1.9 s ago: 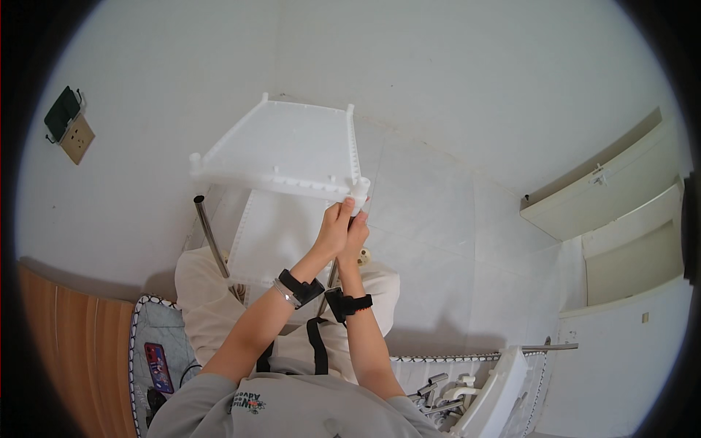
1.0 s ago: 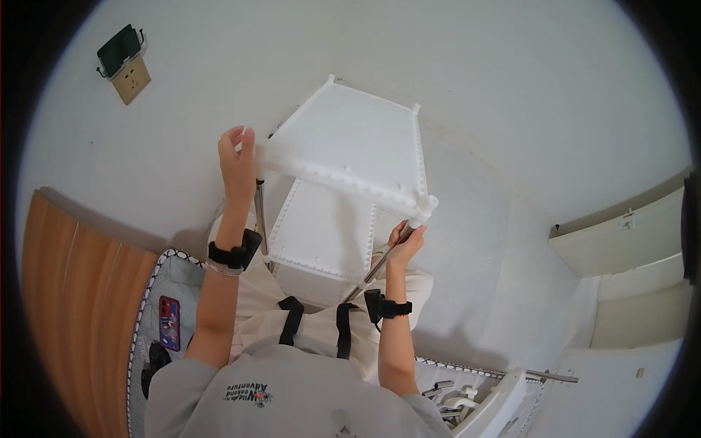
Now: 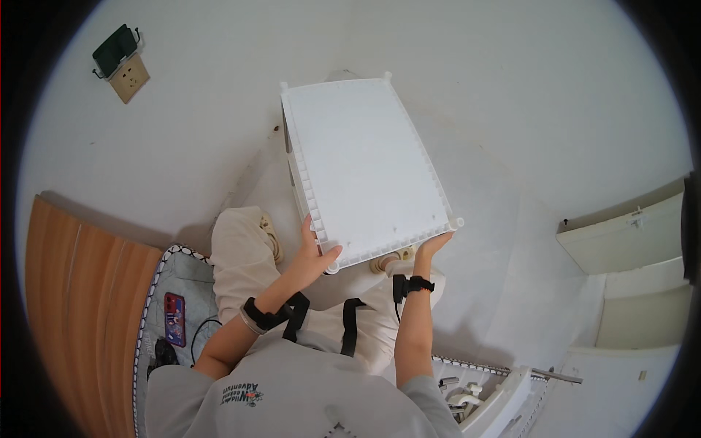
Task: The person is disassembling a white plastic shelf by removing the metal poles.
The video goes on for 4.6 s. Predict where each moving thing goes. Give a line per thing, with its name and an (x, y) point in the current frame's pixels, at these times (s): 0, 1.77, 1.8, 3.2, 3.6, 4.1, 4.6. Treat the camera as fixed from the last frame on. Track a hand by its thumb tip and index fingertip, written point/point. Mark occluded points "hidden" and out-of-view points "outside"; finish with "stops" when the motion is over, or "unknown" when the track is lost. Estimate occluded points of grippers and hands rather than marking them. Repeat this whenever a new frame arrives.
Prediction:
white plastic shelf panel: (364, 166) (355, 158) (356, 157) (369, 173) (391, 163) (420, 157) (434, 161)
white shelf frame with metal poles: (299, 192) (322, 226) (323, 225) (307, 206) (332, 201) (355, 202) (368, 205)
left hand: (334, 243)/(309, 213) (251, 145)/(238, 145) (254, 146)/(245, 146) (310, 242)/(311, 229) (343, 234)/(345, 229) (388, 232)/(390, 223) (410, 236)/(411, 227)
right hand: (452, 220)/(444, 211) (432, 244)/(438, 239) (433, 242)/(439, 238) (375, 211)/(363, 200) (410, 206)/(399, 193) (446, 204)/(434, 191) (459, 208)/(448, 196)

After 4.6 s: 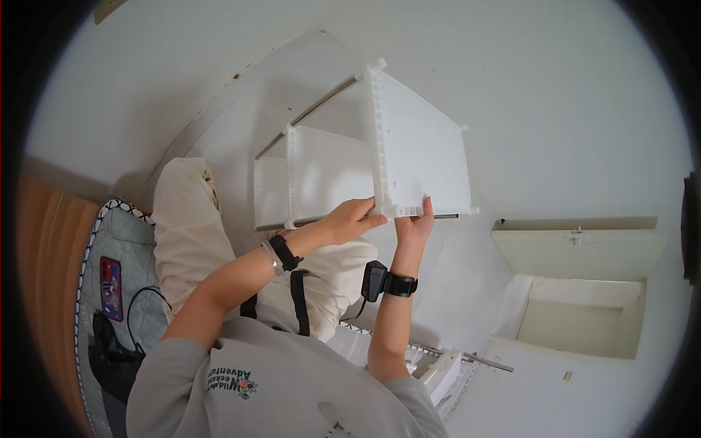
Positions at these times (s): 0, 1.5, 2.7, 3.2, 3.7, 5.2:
white plastic shelf panel: (418, 148) (390, 129) (367, 162) (354, 134) (354, 141) (341, 175)
white shelf frame with metal poles: (329, 173) (324, 197) stops
left hand: (383, 219)/(383, 209) (284, 150)/(296, 158) (309, 85)/(297, 83) (297, 102)/(291, 94) (290, 134)/(287, 120) (260, 205)/(262, 186)
right hand: (428, 198)/(419, 183) (392, 172)/(381, 159) (300, 241)/(296, 235) (263, 236)/(270, 225) (295, 245)/(294, 240) (360, 235)/(357, 233)

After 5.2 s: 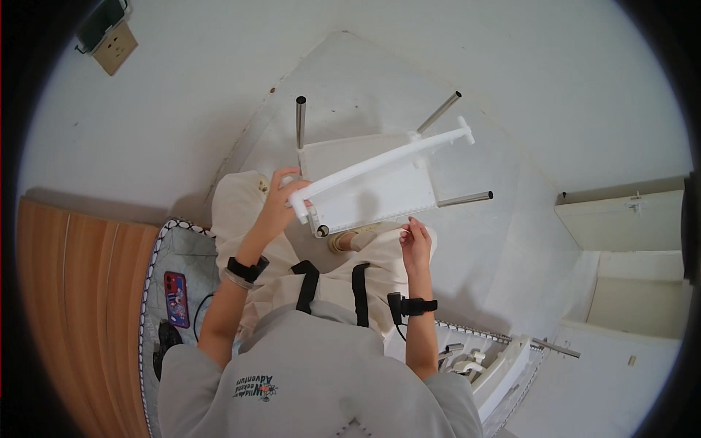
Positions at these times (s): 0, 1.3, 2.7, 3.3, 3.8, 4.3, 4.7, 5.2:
white plastic shelf panel: (381, 164) (367, 184) (440, 239) (483, 270) (486, 257) (475, 259) (518, 281) (588, 370)
left hand: (309, 204)/(308, 186) (283, 226)/(285, 213) (224, 253)/(220, 250) (225, 192)/(213, 186) (269, 166)/(250, 142) (255, 140)/(247, 117) (300, 108)/(296, 70) (318, 124)/(329, 107)
right hand: (413, 222)/(410, 220) (417, 172)/(420, 152) (500, 216)/(513, 201) (508, 258)/(510, 248) (505, 293)/(507, 276) (475, 288)/(489, 282) (488, 314)/(504, 310) (532, 409)/(536, 405)

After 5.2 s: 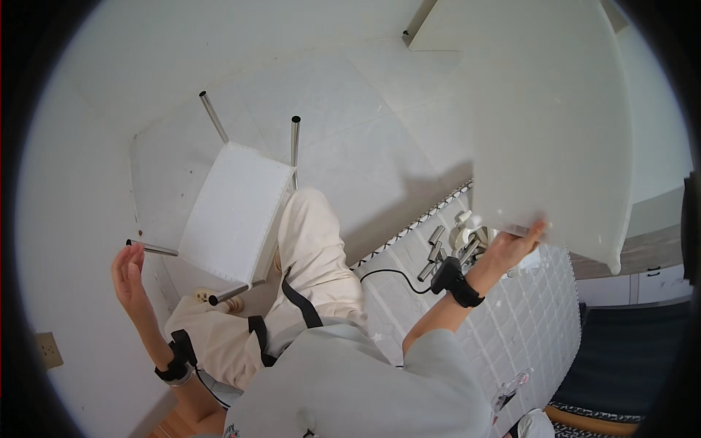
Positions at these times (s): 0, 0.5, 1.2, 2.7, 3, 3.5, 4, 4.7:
white plastic shelf panel: (548, 131) (540, 232) (508, 245) (492, 230) stops
white shelf frame with metal poles: (235, 214) (235, 214) (235, 214) (227, 216) (223, 219) (222, 219) (222, 221) (231, 221)
metal pole: (229, 293) (229, 293) (229, 293) (230, 296) (232, 295) (225, 283) (230, 278) (249, 281)
left hand: (129, 264)/(126, 245) (143, 260)/(144, 246) (159, 259)/(157, 244) (234, 294)/(223, 285) (236, 283)/(234, 291) (231, 270)/(229, 286) (230, 266)/(234, 276) (241, 260)/(221, 254)
right hand: (541, 220)/(544, 210) (525, 264)/(528, 259) (470, 267)/(479, 267) (263, 224)/(268, 226) (253, 248)/(256, 246) (255, 264)/(262, 263) (237, 290)/(231, 283) (232, 294)/(237, 290)

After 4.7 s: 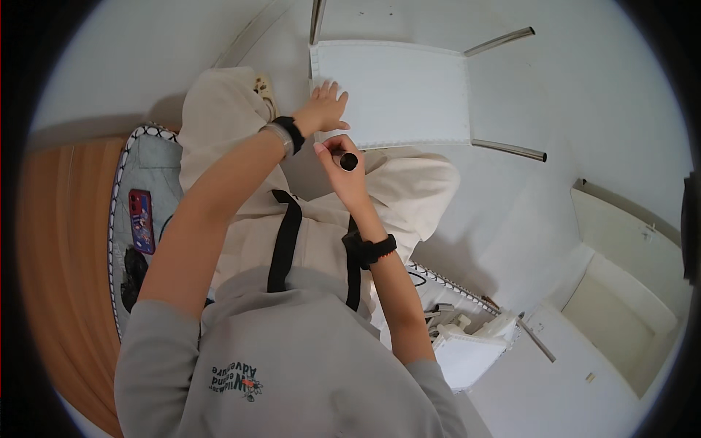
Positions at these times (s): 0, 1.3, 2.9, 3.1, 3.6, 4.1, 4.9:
metal pole: (343, 159) (335, 171) (345, 172) (350, 159) (328, 174) (349, 175) (353, 165)
left hand: (347, 122)/(342, 94) (325, 143)/(351, 98) (326, 140)/(351, 98) (326, 142)/(350, 98) (327, 142)/(351, 100) (329, 144)/(354, 100) (332, 148)/(351, 101)
right hand: (317, 146)/(324, 148) (316, 151)/(329, 165) (327, 149)/(333, 166) (340, 143)/(343, 160) (315, 152)/(327, 167) (332, 160)/(342, 173) (334, 157)/(346, 164)

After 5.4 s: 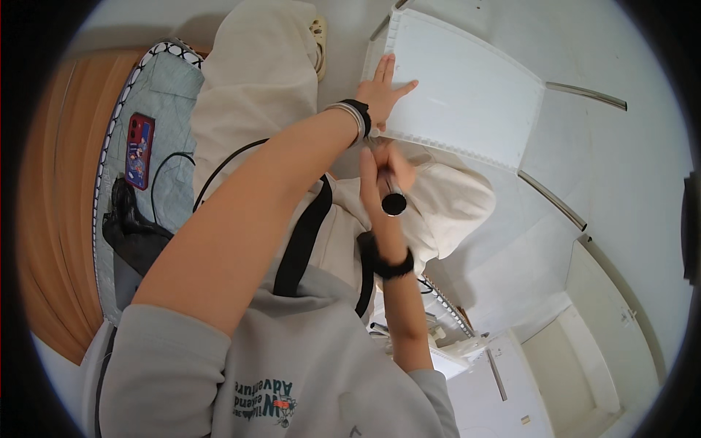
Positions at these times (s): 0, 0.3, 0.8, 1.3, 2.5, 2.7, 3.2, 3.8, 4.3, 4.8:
white shelf frame with metal poles: (460, 90) (460, 90) (460, 90) (460, 90) (460, 90) (460, 90) (460, 90) (455, 91) (460, 77) (454, 37)
metal pole: (387, 182) (504, 218) (494, 301) (456, 378) (429, 359) stops
right hand: (367, 154)/(373, 169) (499, 176)/(494, 208) (505, 285)/(495, 294) (460, 377)/(458, 382) (431, 355)/(419, 363) (438, 366)/(432, 375) (484, 308)/(491, 307) (361, 124)/(368, 118) (376, 133)/(380, 122) (472, 138)/(475, 134)

